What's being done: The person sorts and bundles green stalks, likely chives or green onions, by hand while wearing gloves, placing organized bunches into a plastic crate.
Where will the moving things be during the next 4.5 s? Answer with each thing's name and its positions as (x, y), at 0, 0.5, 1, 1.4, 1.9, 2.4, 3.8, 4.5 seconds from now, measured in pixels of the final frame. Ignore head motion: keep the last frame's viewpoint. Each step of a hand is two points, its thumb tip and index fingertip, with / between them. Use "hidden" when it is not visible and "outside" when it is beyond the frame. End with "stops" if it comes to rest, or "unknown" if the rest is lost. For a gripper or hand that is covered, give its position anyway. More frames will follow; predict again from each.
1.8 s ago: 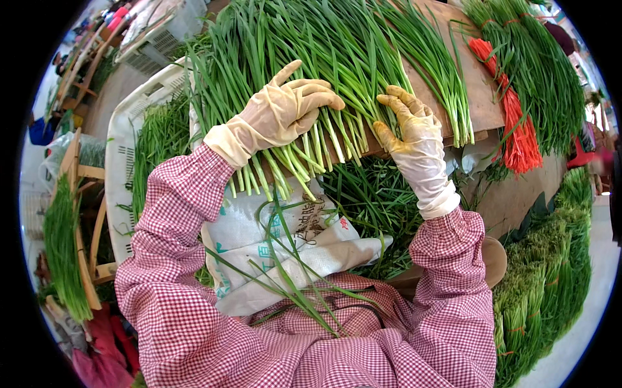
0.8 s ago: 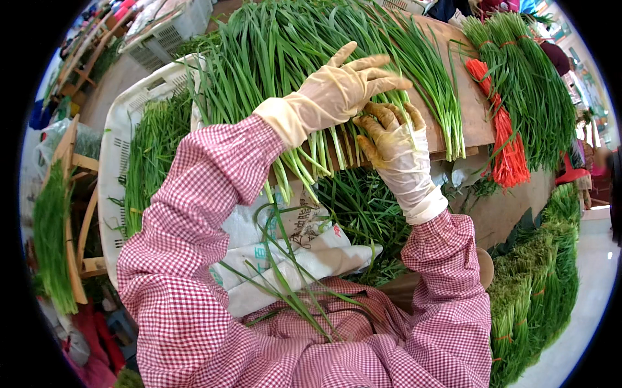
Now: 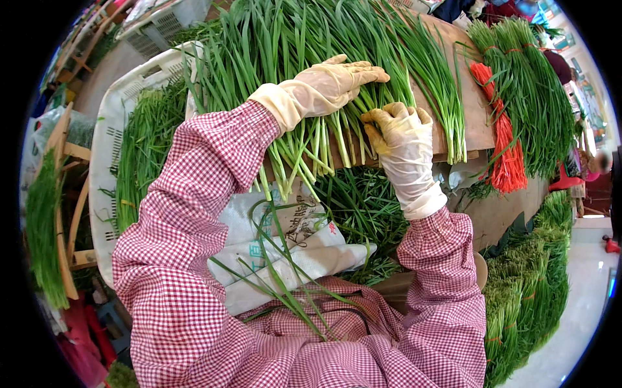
left hand: (355, 87)/(387, 80) (355, 89)/(384, 81) (354, 91)/(384, 80) (348, 87)/(377, 80) (360, 95)/(386, 83) (350, 89)/(378, 77) (353, 105)/(377, 82) (351, 104)/(377, 82)
right hand: (364, 128)/(367, 116) (363, 119)/(368, 113) (362, 124)/(371, 119) (354, 246)/(351, 232) (370, 107)/(379, 114) (354, 175)/(355, 167) (380, 126)/(377, 119) (380, 125)/(373, 113)

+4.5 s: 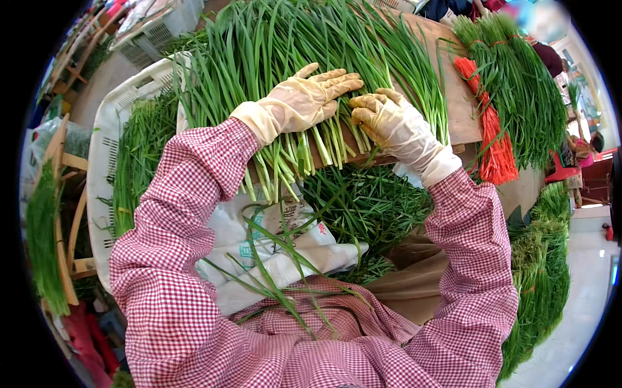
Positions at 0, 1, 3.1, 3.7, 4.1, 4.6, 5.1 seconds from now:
left hand: (333, 106)/(357, 83) (337, 105)/(358, 82) (373, 108)/(401, 90) (333, 104)/(355, 85) (330, 107)/(357, 88) (329, 105)/(354, 89) (328, 105)/(349, 99)
right hand: (362, 125)/(354, 113) (356, 120)/(357, 110) (373, 258)/(377, 235) (383, 136)/(383, 128) (356, 111)/(369, 105) (393, 211)/(382, 213) (373, 123)/(372, 117)

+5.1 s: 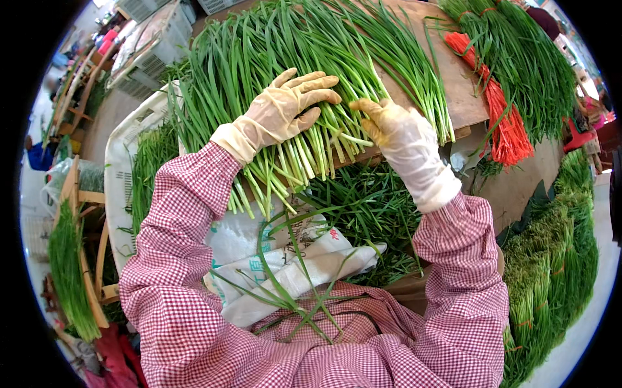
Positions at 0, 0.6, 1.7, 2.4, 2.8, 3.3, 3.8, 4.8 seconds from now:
left hand: (315, 110)/(335, 100) (316, 108)/(337, 102) (352, 110)/(366, 83) (304, 102)/(318, 66) (357, 92)/(386, 69) unknown
right hand: (363, 121)/(362, 114) (373, 296)/(377, 284) (381, 111)/(386, 101) (389, 240)/(391, 237) (389, 121)/(383, 109) (389, 119)/(387, 116) (378, 233)/(380, 223) (371, 159)/(383, 157)

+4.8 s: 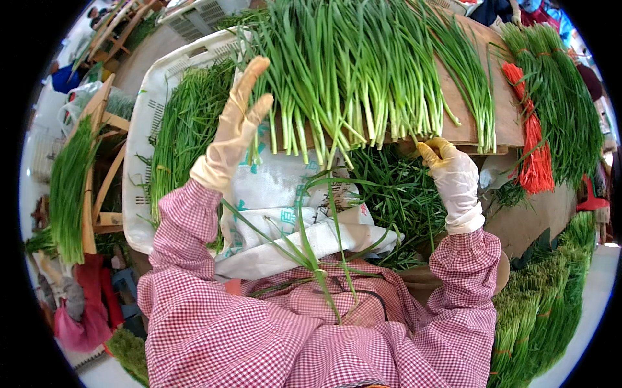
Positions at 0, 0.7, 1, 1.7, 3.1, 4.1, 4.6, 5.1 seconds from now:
large bunch of green chives: (350, 70) (350, 70) (350, 70) (350, 70) (332, 66) (356, 71) (353, 139) (357, 132)
left hand: (273, 102)/(265, 58) (289, 149)/(267, 100) (283, 143)/(261, 98) (279, 110)/(265, 84) (266, 119)/(257, 101) (331, 119)/(314, 86) (297, 201)/(281, 159) (315, 172)/(326, 160)
right hand: (420, 147)/(428, 149) (332, 191)/(333, 186) (338, 174)/(327, 188) (348, 172)/(342, 192) (385, 104)/(414, 82) (387, 125)/(410, 100) (387, 220)/(416, 185) (401, 172)/(389, 162)

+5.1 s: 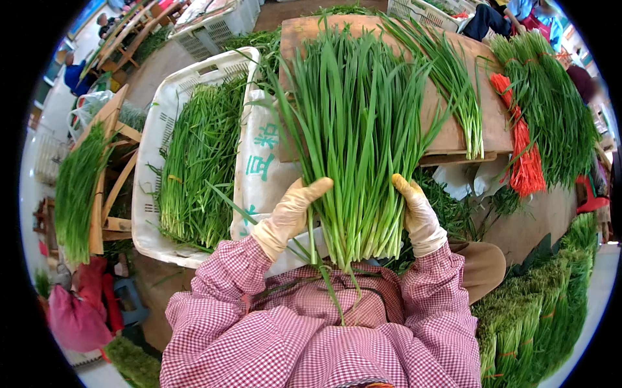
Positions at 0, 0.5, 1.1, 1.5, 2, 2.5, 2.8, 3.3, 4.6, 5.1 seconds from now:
large bunch of green chives: (358, 145) (357, 172) (366, 184) (411, 84) (431, 25) outside outside outside (272, 25) outside
left hand: (321, 179)/(330, 170) (316, 184)/(335, 187) (371, 163)/(375, 169) (478, 50)/(448, 26) outside outside outside outside outside outside
right hand: (398, 179)/(387, 172) (410, 209)/(390, 203) (383, 174)/(374, 162) (472, 52)/(449, 22) (426, 43)/(432, 18) (409, 18)/outside (391, 24)/outside (353, 19)/outside (365, 104)/(384, 57) (365, 26)/outside

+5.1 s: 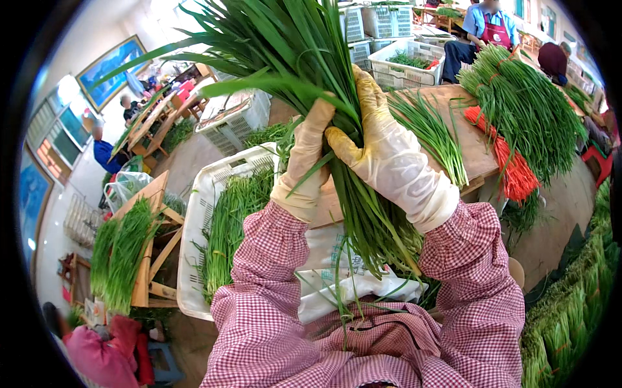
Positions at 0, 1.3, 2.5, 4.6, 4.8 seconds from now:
large bunch of green chives: (330, 107) (279, 180) (359, 171) (368, 173) (368, 173)
left hand: (326, 101)/(337, 82) (216, 133)/(236, 117) (325, 133)/(302, 116) (381, 162)/(391, 143) (385, 159)/(396, 139)
right hand: (331, 131)/(359, 66) (411, 186)/(403, 180) (383, 195)/(406, 163) (497, 200)/(494, 189) (441, 285)/(442, 278)

